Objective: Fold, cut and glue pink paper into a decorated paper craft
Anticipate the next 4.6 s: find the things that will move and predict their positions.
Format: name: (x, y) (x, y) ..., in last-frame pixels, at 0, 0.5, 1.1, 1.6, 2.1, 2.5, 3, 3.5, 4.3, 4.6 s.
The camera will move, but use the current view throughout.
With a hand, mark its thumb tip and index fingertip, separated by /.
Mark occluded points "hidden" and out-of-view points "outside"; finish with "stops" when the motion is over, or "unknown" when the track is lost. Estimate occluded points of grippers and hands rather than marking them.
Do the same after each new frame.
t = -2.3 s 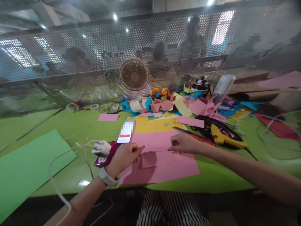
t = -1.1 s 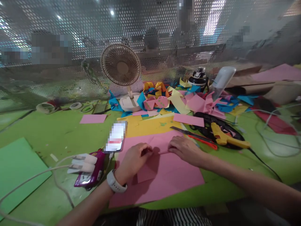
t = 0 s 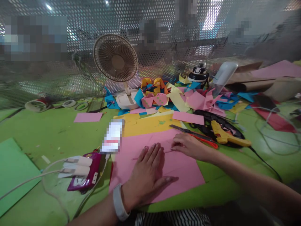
folded pink paper: (161, 155) (162, 156) (163, 157) (163, 157) (168, 156) (163, 157) (161, 158) (159, 164) (153, 164) (156, 160)
right hand: (172, 148)/(174, 150) (178, 145)/(174, 141) (170, 175)/(164, 151) (171, 174)/(164, 151) (183, 169)/(176, 147) (165, 173)/(161, 147) (169, 176)/(164, 149) (181, 174)/(175, 150) (156, 161)/(169, 160) (174, 156)/(188, 158)

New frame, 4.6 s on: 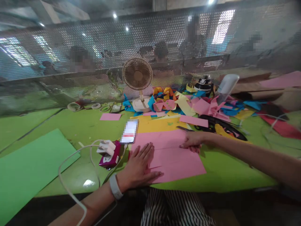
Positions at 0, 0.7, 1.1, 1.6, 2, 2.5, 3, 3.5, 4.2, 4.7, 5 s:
folded pink paper: (165, 151) (168, 150) (169, 150) (165, 152) (164, 153) (163, 132) (169, 135) (170, 139) (171, 143) (171, 144) (170, 142)
right hand: (180, 149)/(192, 152) (172, 147)/(183, 150) (172, 147)/(183, 150) (173, 149)/(184, 151) (174, 149)/(176, 145) (171, 140)/(175, 141) (177, 132)/(180, 138) (179, 134)/(179, 140) (182, 150)/(172, 143) (185, 147)/(177, 144) (187, 145)/(181, 136)

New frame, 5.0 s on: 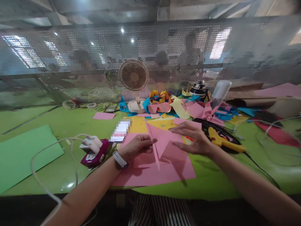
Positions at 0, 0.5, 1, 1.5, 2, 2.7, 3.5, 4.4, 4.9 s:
folded pink paper: (159, 141) (158, 143) (158, 145) (156, 139) (159, 140) (159, 139) (158, 139) (160, 133) (161, 133)
left hand: (156, 141)/(150, 145) (158, 142)/(158, 147) (156, 138)/(156, 141) (160, 141)/(161, 143) (160, 142)/(165, 141) (160, 139)/(166, 140) (162, 141)/(166, 143) (153, 134)/(158, 131) (153, 133)/(159, 129)
right hand: (174, 143)/(169, 134) (167, 157)/(158, 155) (167, 162)/(157, 162) (162, 149)/(158, 146) (162, 143)/(162, 146) (163, 143)/(161, 142) (164, 142)/(162, 143) (167, 135)/(166, 133) (170, 130)/(167, 132)

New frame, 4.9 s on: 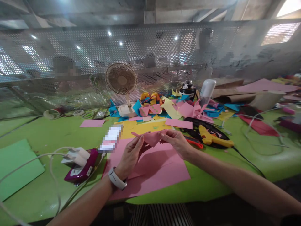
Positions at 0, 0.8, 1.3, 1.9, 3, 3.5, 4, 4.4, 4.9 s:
left hand: (144, 139)/(149, 134) (144, 138)/(147, 142) (154, 145)/(158, 143) (152, 145)/(154, 149) (154, 147)/(157, 147) (153, 146)/(155, 146) (155, 147)/(158, 146) (152, 147)/(155, 147) (153, 148)/(155, 149)
right hand: (161, 134)/(158, 136) (163, 132)/(162, 137) (161, 137)/(161, 144) (166, 129)/(163, 131) (157, 143)/(161, 147) (159, 140)/(159, 142) (157, 143)/(162, 147) (166, 130)/(165, 130) (167, 128)/(166, 127)

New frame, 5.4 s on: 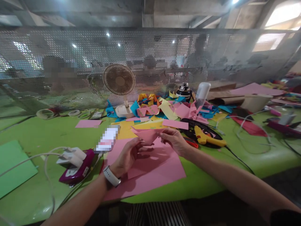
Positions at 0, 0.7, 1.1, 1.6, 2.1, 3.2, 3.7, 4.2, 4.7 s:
folded pink paper: (148, 135) (147, 143) (143, 137) (142, 134) (142, 134) (142, 137) (143, 136) (141, 137) (140, 136)
left hand: (143, 141)/(146, 142) (144, 143)/(143, 141) (139, 138)/(138, 135) (138, 137)/(137, 135) (137, 137)/(136, 136) (136, 137)/(136, 136) (137, 138)/(137, 136) (136, 137)/(136, 136) (134, 136)/(135, 135)
right hand: (160, 135)/(159, 136) (158, 143)/(155, 139) (175, 119)/(172, 117) unknown

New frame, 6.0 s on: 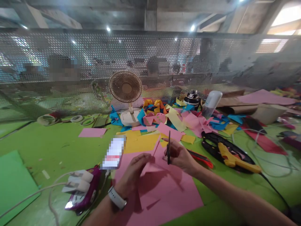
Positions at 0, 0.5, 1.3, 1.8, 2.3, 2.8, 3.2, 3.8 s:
folded pink paper: (156, 160) (154, 155) (143, 143) (139, 144) stops
black-handled scissors: (169, 151) (169, 153) (169, 150) (162, 172) stops
left hand: (150, 159)/(151, 158) (156, 162)/(159, 162) (144, 152)/(147, 157) (142, 152)/(142, 157) (143, 152)/(144, 159) (143, 152)/(146, 158) (142, 151)/(143, 158) (142, 152)/(142, 158)
right hand: (164, 159)/(163, 138) (168, 157)/(168, 141) (165, 159)/(166, 151) (159, 182)/(163, 178) stops

